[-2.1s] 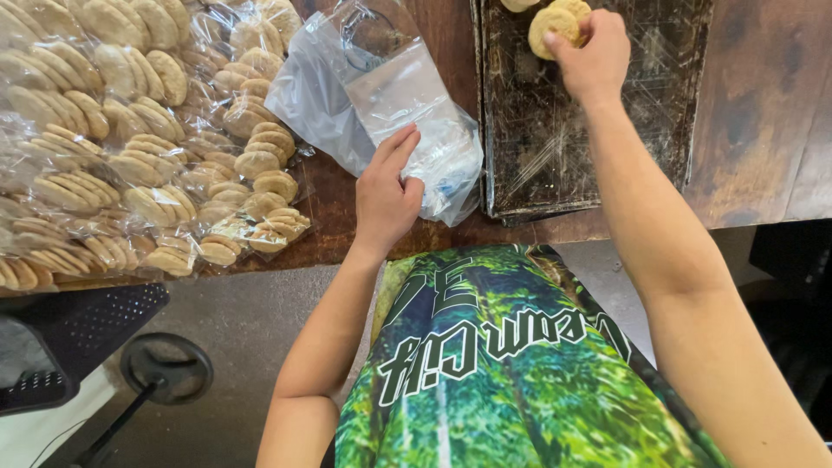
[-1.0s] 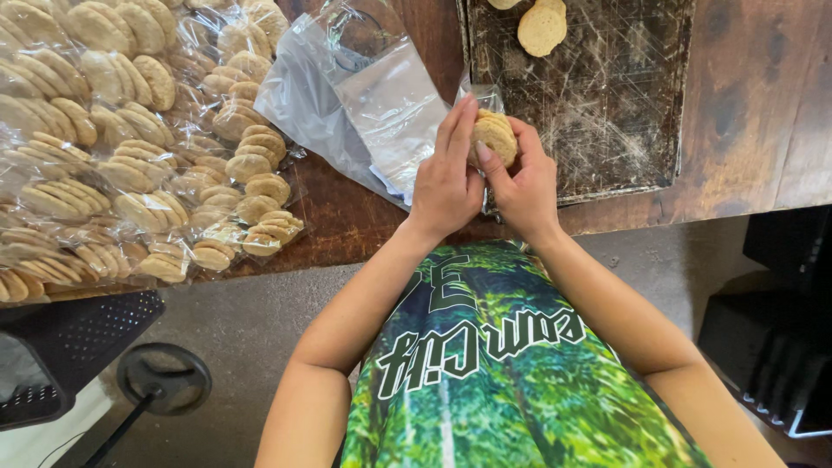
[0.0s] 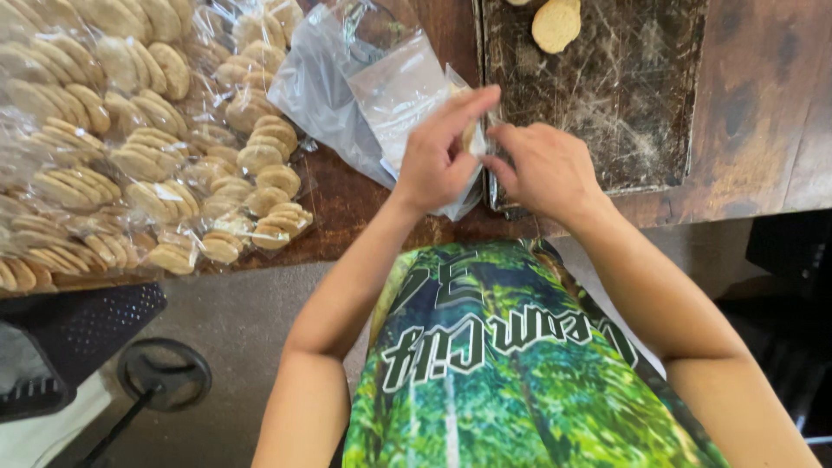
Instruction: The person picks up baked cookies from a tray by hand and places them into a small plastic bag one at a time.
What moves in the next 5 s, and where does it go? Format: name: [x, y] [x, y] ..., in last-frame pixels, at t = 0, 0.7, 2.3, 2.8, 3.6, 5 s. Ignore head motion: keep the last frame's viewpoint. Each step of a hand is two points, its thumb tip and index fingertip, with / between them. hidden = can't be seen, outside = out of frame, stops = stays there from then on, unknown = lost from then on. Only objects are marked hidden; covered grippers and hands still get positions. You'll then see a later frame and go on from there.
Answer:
small clear plastic bag: [467, 114] [503, 97] hidden hidden hidden hidden
small clear plastic bag: hidden hidden hidden hidden [413, 107] [445, 122]
left hand: [464, 148]/[491, 94] [440, 136]/[436, 105] [157, 21]/outside [417, 138]/[409, 132] [413, 138]/[409, 134] [440, 135]/[441, 144]
right hand: [488, 163]/[496, 137] [541, 98]/[563, 120] [483, 133]/[489, 127] [445, 190]/[450, 174] [445, 165]/[443, 131] [545, 108]/[578, 87]

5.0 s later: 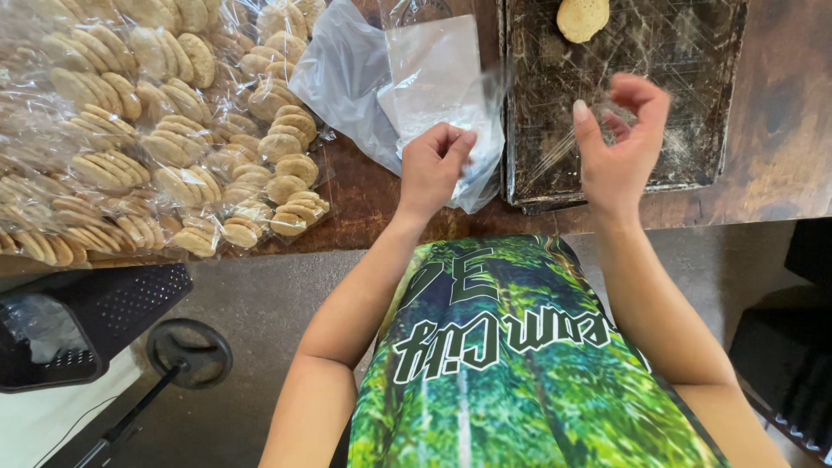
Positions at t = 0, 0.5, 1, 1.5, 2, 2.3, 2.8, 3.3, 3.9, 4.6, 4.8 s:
single irregular oval cookie: [582, 16] [582, 16] [598, 6] hidden hidden hidden hidden hidden hidden hidden hidden
stack of round cookies: hidden hidden hidden outside outside outside [654, 20] [518, 111] [497, 115] [519, 133] [499, 164]
small clear plastic bag: [476, 124] [497, 147] [471, 141] [468, 131] [466, 119] [467, 119] [481, 114] [507, 79] [493, 107] [514, 102] [488, 137]
left hand: [470, 137]/[470, 145] [485, 152]/[478, 147] [427, 149]/[438, 109] [426, 141]/[435, 99] [424, 129]/[432, 83] [426, 132]/[436, 87] [446, 127]/[459, 81] [485, 128]/[495, 60] [496, 170]/[526, 117] [487, 115]/[454, 63] [486, 148]/[480, 129]
right hand: [581, 112]/[619, 91] [524, 142]/[548, 139] [565, 32]/outside outside outside outside [633, 39]/[675, 17] [500, 118]/[513, 93] [500, 126]/[529, 92] [531, 87]/[565, 105] [507, 107]/[536, 113]

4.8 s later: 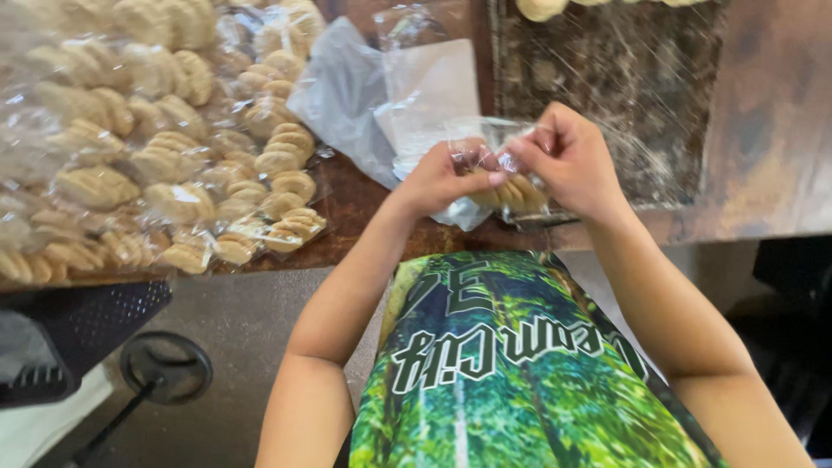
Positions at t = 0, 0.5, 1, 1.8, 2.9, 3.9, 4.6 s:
stack of round cookies: [510, 192] [139, 34] hidden hidden hidden hidden hidden
small clear plastic bag: [501, 166] [102, 36] hidden hidden hidden hidden hidden
clear bag with round logo: [419, 31] [419, 31] [419, 31] [443, 32] [389, 46] [380, 13] [380, 13]
left hand: [497, 176]/[492, 158] [77, 27]/[67, 23] [193, 15]/[186, 5] [437, 44]/[396, 9] [366, 24]/[361, 22] [395, 100]/[400, 78] [422, 152]/[417, 169]
right hand: [520, 140]/[548, 148] [555, 152]/[563, 136] [557, 148]/[561, 138] [461, 203]/[458, 185] [450, 154]/[461, 153] [482, 159]/[474, 164] [484, 140]/[484, 137]

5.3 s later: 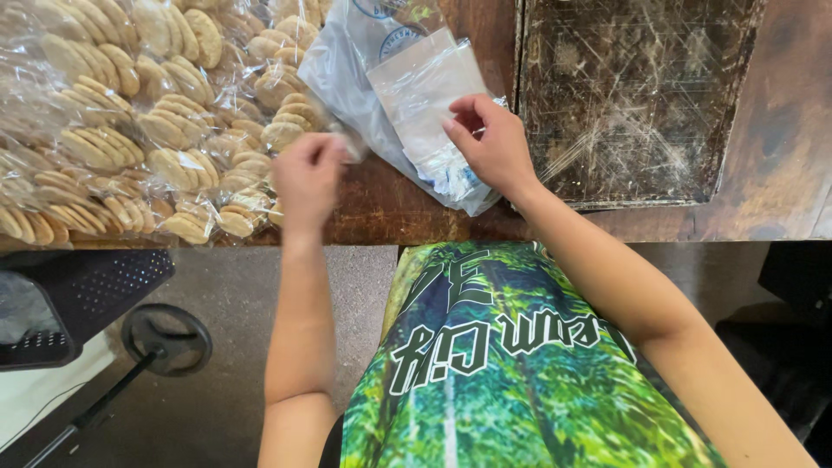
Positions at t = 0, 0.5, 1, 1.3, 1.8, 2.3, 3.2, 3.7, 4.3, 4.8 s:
stack of round cookies: hidden hidden outside [697, 3] [599, 115] [532, 118] [527, 148] hidden hidden hidden
small clear plastic bag: [341, 143] [531, 104] [489, 117] [489, 113] [550, 102] [518, 99] [521, 136] hidden hidden hidden
left hand: [343, 142]/[347, 150] [527, 140]/[523, 134] [446, 116]/[466, 78] [442, 118]/[460, 81] [524, 122]/[548, 73] [531, 167]/[568, 122] [509, 136]/[501, 129] unknown
right hand: [448, 126]/[455, 114] [522, 126]/[546, 126] outside [684, 19]/outside [613, 106]/[619, 85] [548, 128]/[577, 90] [543, 145]/[576, 149] [566, 147]/[577, 127] [536, 152]/[540, 142] [503, 186]/[509, 161]

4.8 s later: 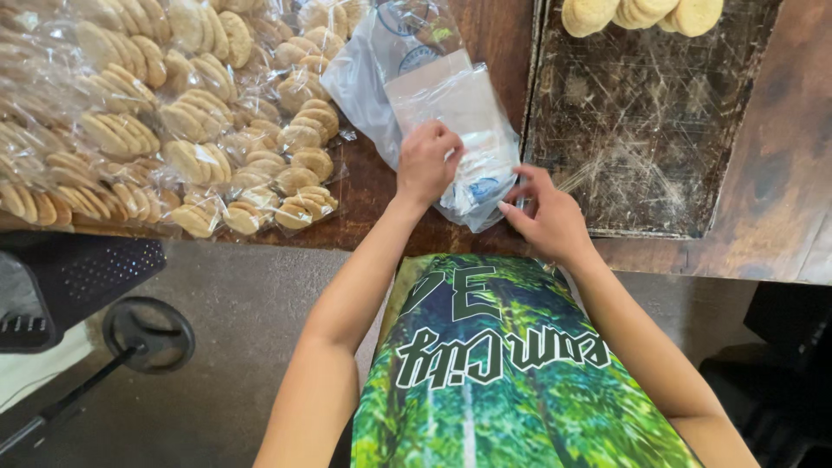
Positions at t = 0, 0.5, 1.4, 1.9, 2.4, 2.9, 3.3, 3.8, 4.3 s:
stack of round cookies: [694, 14] [694, 14] [694, 14] [694, 14] [694, 14] [694, 14] [694, 14] outside [674, 53]
small clear plastic bag: [468, 146] [504, 166] [556, 185] [546, 188] [548, 194] [568, 185] [560, 160] [485, 143] [507, 126]
left hand: [461, 149]/[454, 146] [458, 168]/[470, 167] [486, 163]/[479, 165] [464, 163]/[467, 128] [541, 184]/[546, 150] [554, 179]/[537, 187] [538, 161]/[535, 159] [453, 145]/[473, 109] [468, 144]/[488, 105]
right hand: [501, 208]/[508, 184] [538, 154]/[536, 164] [576, 137]/[582, 140] [561, 178]/[598, 174] [559, 169]/[582, 171] [584, 168]/[599, 156] [575, 159]/[591, 172] [678, 19]/outside [635, 86]/[675, 63]

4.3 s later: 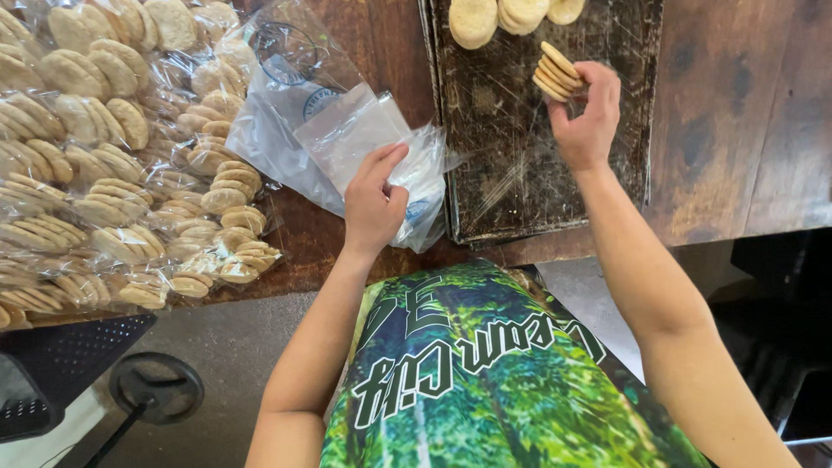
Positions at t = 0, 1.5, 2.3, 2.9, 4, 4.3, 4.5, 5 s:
stack of round cookies: [559, 72] [431, 184] [443, 219] [419, 208] [360, 242] [45, 140] hidden hidden
small clear plastic bag: [426, 162] [436, 142] [460, 168] [451, 157] [409, 197] [49, 137] hidden hidden
left hand: [394, 187]/[403, 147] [439, 211]/[455, 184] [434, 175]/[404, 130] [421, 181]/[420, 138] [387, 202]/[389, 193] outside/[2, 122] unknown
right hand: [548, 93]/[577, 67] [455, 179]/[480, 167] [468, 169]/[475, 173] [481, 160]/[480, 180] [442, 206]/[459, 191] [465, 188]/[474, 173] [474, 182]/[483, 172] [479, 173]/[488, 165]

